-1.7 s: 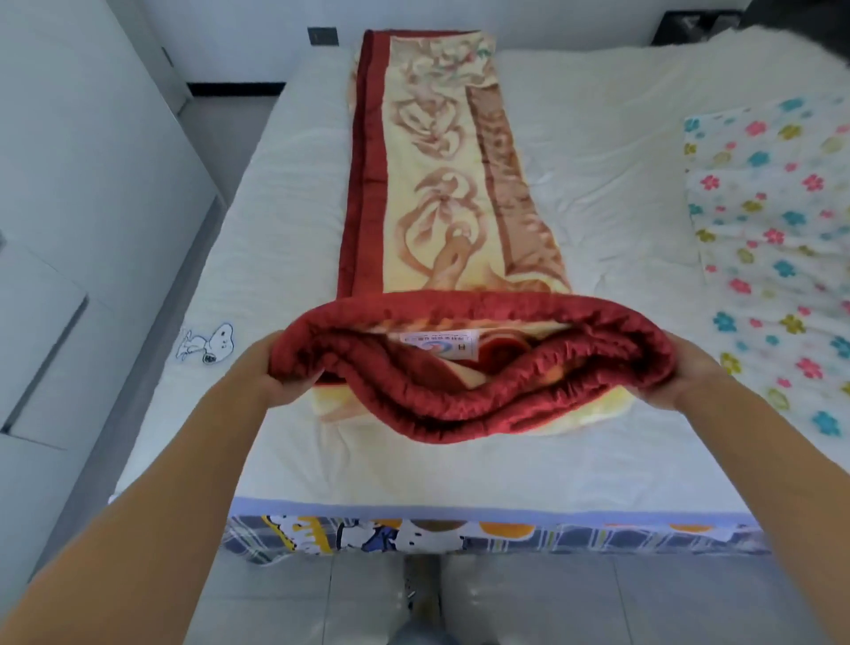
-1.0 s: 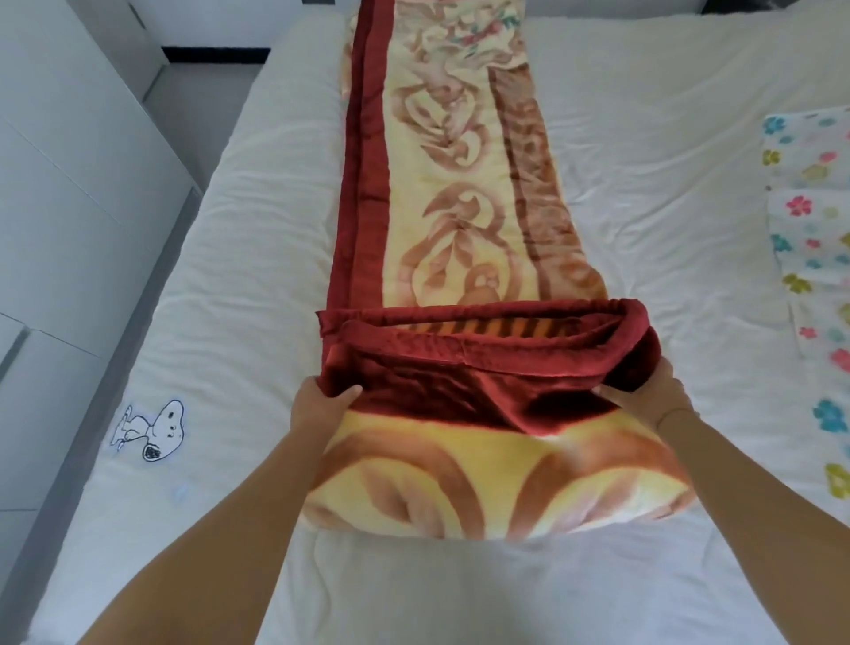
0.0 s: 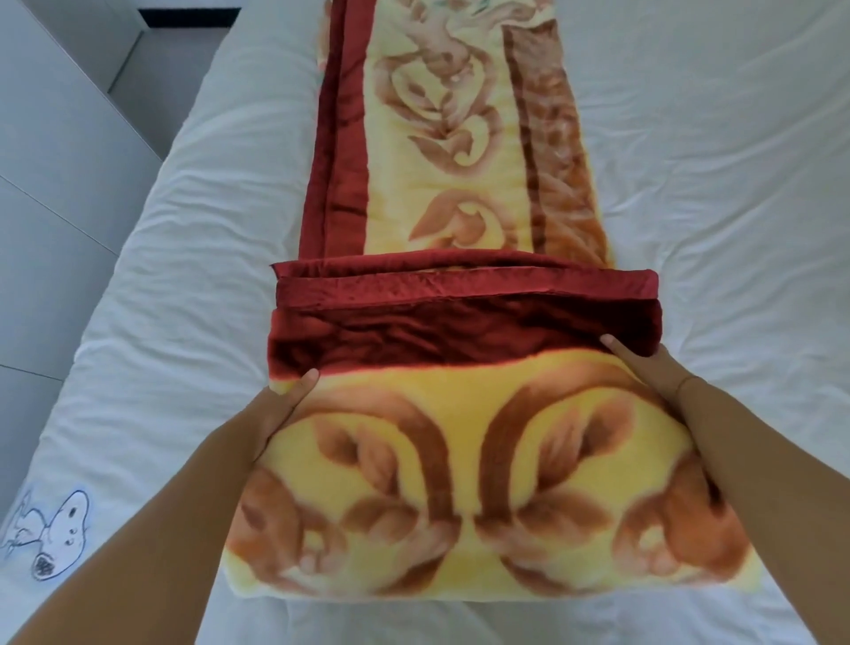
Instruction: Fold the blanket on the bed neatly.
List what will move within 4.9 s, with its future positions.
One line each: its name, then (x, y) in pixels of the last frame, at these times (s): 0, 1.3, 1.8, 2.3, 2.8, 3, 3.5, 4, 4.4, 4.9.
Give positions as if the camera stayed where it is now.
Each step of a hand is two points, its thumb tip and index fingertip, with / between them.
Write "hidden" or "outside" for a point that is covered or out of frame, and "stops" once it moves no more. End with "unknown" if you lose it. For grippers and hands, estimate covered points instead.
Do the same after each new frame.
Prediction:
red and yellow floral blanket: (465, 359) (452, 347) (491, 522) outside (491, 492) (473, 430) (464, 385) (472, 369) (470, 377) (464, 379)
left hand: (317, 371)/(311, 388) outside/(187, 614) outside outside outside outside outside/(232, 603) (271, 492)/(268, 518) (255, 614)/(271, 621) outside
right hand: (610, 329)/(620, 335) outside outside outside unknown

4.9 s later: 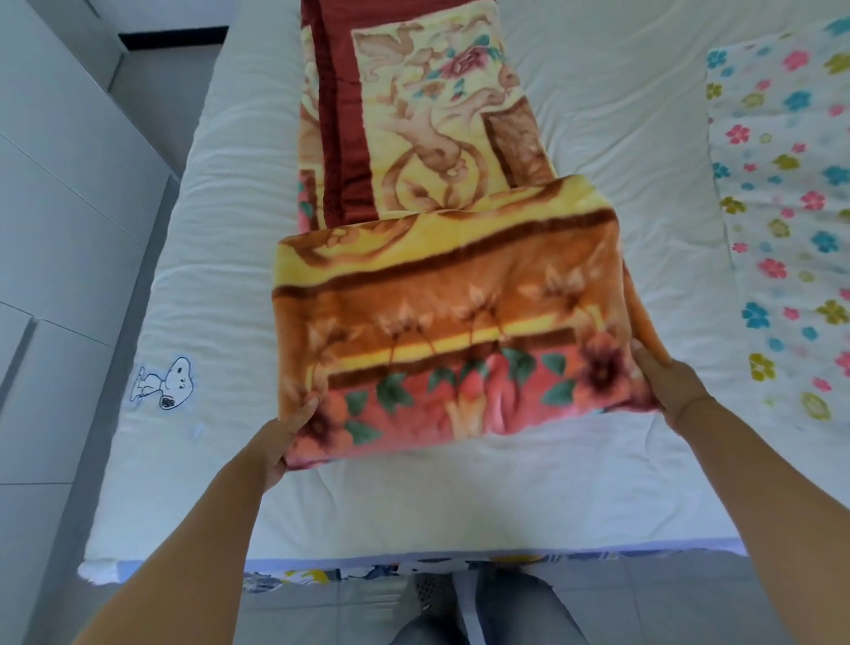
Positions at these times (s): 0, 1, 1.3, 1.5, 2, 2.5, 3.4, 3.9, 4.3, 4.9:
red and yellow floral blanket: (438, 266) (498, 419) (493, 384) (489, 364) (479, 285) (468, 261) (468, 261) (468, 261) (460, 260) (456, 265)
left hand: (316, 399)/(329, 406) outside (307, 619)/(305, 592) (301, 588)/(301, 564) (252, 224)/(223, 211) (432, 347)/(411, 286) (414, 257)/(392, 233) (374, 280)/(335, 255) (343, 345)/(327, 366) (350, 385)/(334, 390)
right hand: (628, 329)/(628, 349) outside outside/(822, 627) outside/(849, 526) (749, 177)/(764, 161) (514, 290)/(544, 247) (518, 230)/(540, 209) (548, 238)/(573, 203) (615, 288)/(626, 292) (627, 330)/(636, 339)

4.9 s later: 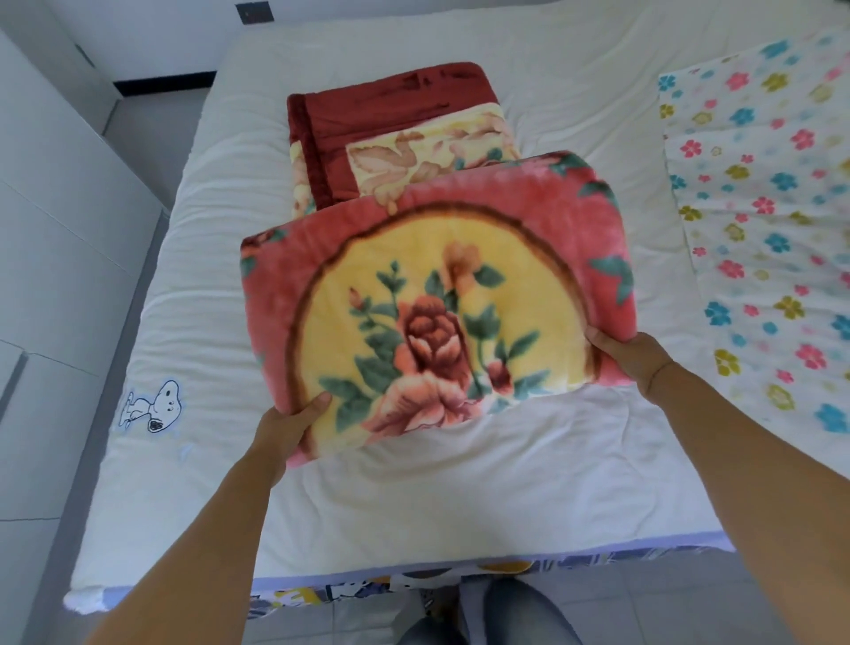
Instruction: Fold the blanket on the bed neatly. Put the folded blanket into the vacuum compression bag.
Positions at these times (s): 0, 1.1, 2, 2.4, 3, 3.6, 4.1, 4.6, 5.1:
red and yellow floral blanket: (432, 279) (500, 437) (453, 328) (443, 256) (525, 237) stops
left hand: (328, 394)/(315, 401) (263, 521)/(278, 504) (293, 379)/(296, 373) (265, 180)/(255, 210) (386, 221)/(365, 204) (382, 227)/(363, 203) (449, 204)/(418, 172) (678, 293)/(646, 275) outside/(839, 370)
right hand: (588, 329)/(599, 338) (841, 403)/(785, 407) (607, 301)/(616, 293) (529, 127)/(570, 96) (483, 202)/(499, 186) (480, 212)/(489, 185) (524, 197)/(561, 147) (765, 326)/(800, 296) outside

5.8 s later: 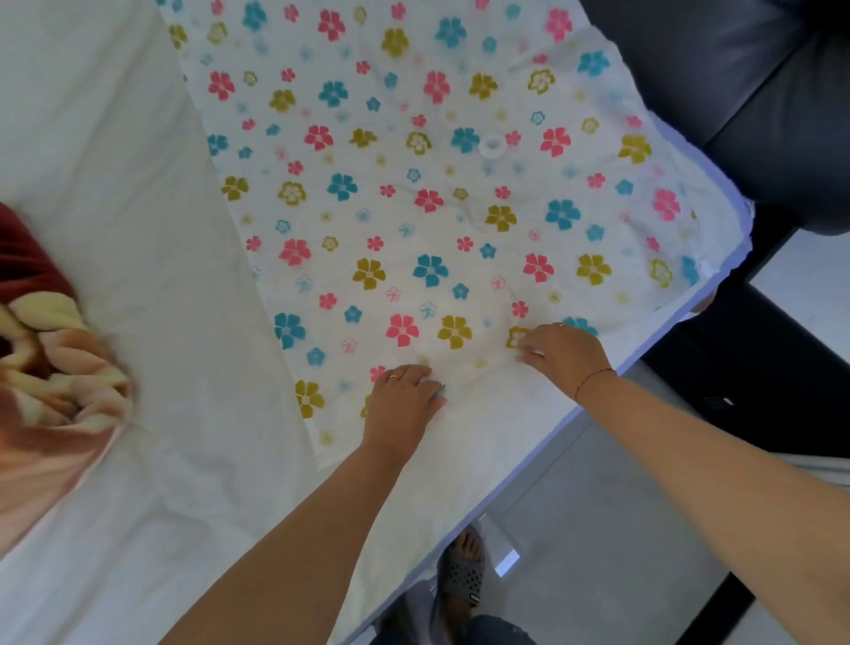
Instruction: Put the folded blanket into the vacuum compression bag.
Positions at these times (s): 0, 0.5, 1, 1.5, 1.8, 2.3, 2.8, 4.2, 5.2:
flower-print vacuum bag: (438, 186) (401, 171) (387, 186) (360, 183) (352, 166) (338, 142) (361, 90) (266, 172) (188, 124)
left hand: (441, 388)/(438, 373) (311, 338)/(313, 337) (324, 416)/(329, 449) (296, 399)/(310, 398) (279, 382)/(296, 379) (242, 383)/(241, 389) (167, 378)/(174, 381) outside outside
right hand: (520, 349)/(523, 345) (418, 371)/(427, 390) (394, 336)/(394, 354) (346, 407)/(359, 368) (343, 381)/(350, 368) (331, 1)/(357, 31) unknown

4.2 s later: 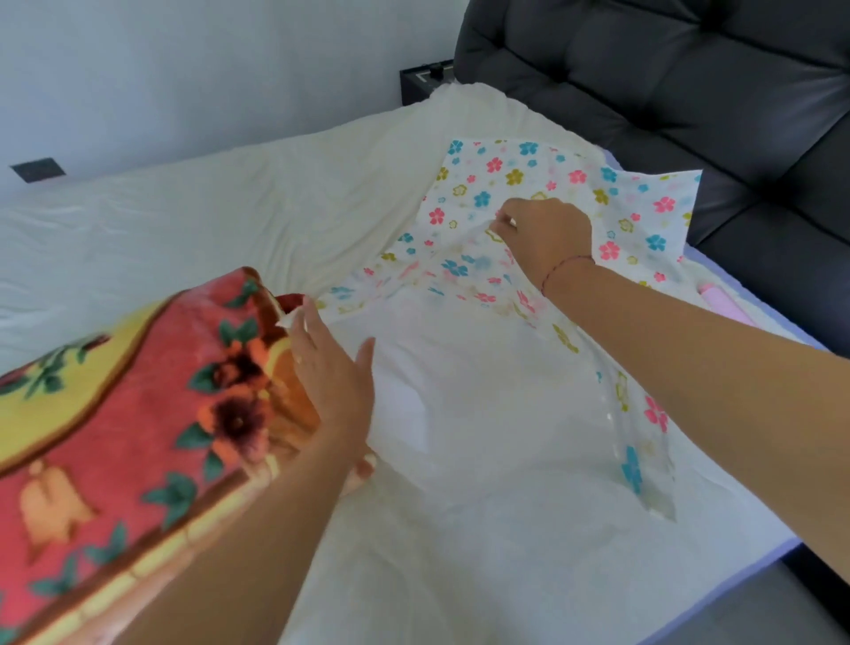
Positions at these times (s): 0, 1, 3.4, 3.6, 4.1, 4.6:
red and yellow floral blanket: (153, 446) (153, 446) (231, 475) (304, 504) (369, 522) (398, 466)
flower-print vacuum bag: (511, 319) (482, 287) (507, 280) stops
left hand: (366, 335)/(299, 303) (315, 175)/(309, 198) (136, 414)/(136, 418) (190, 453)/(183, 471) (333, 373)/(319, 311) (388, 382)/(379, 343)
right hand: (498, 212)/(508, 220) (493, 221)/(494, 239) (345, 529)/(343, 519) (425, 533)/(407, 528) (508, 436)/(549, 419) (446, 424)/(475, 404)

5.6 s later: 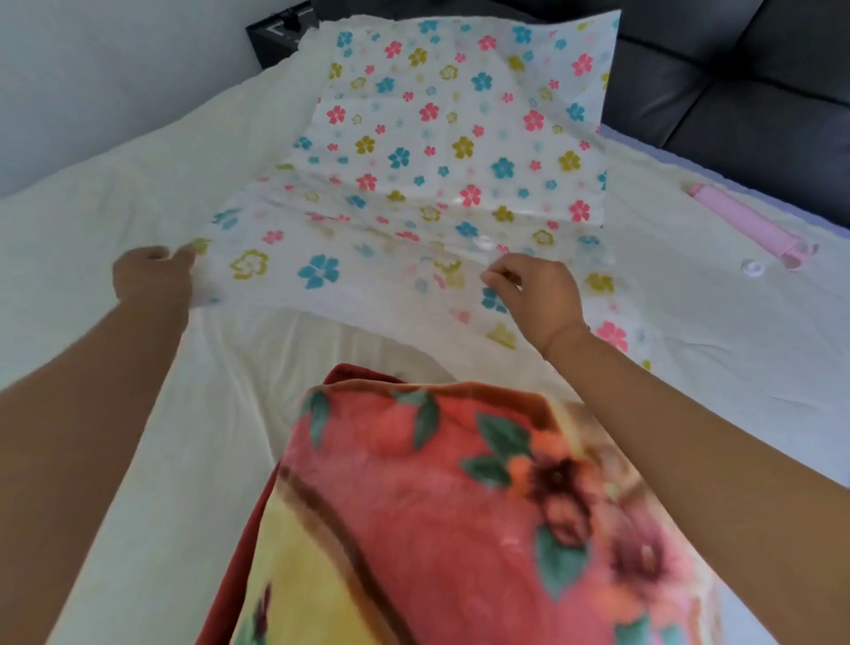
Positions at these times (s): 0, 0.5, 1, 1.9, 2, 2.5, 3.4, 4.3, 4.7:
flower-print vacuum bag: (438, 199) (414, 217) (418, 226) (419, 234) (429, 233) (455, 233) (469, 268) (489, 275) (487, 246)
left hand: (193, 244)/(165, 254) (320, 354)/(326, 372) (280, 337)/(316, 353) (384, 342)/(369, 317) (388, 317)/(385, 331) (439, 301)/(455, 310) (400, 398)/(408, 402) (345, 405)/(353, 404) (370, 362)/(377, 361)
right hand: (488, 272)/(491, 285) (476, 248)/(482, 261) (460, 221)/(466, 237) (566, 345)/(565, 345) (651, 409)/(648, 429) (604, 430)/(659, 393) (719, 444)/(710, 452) (740, 413)/(730, 406) (701, 393)/(698, 388)

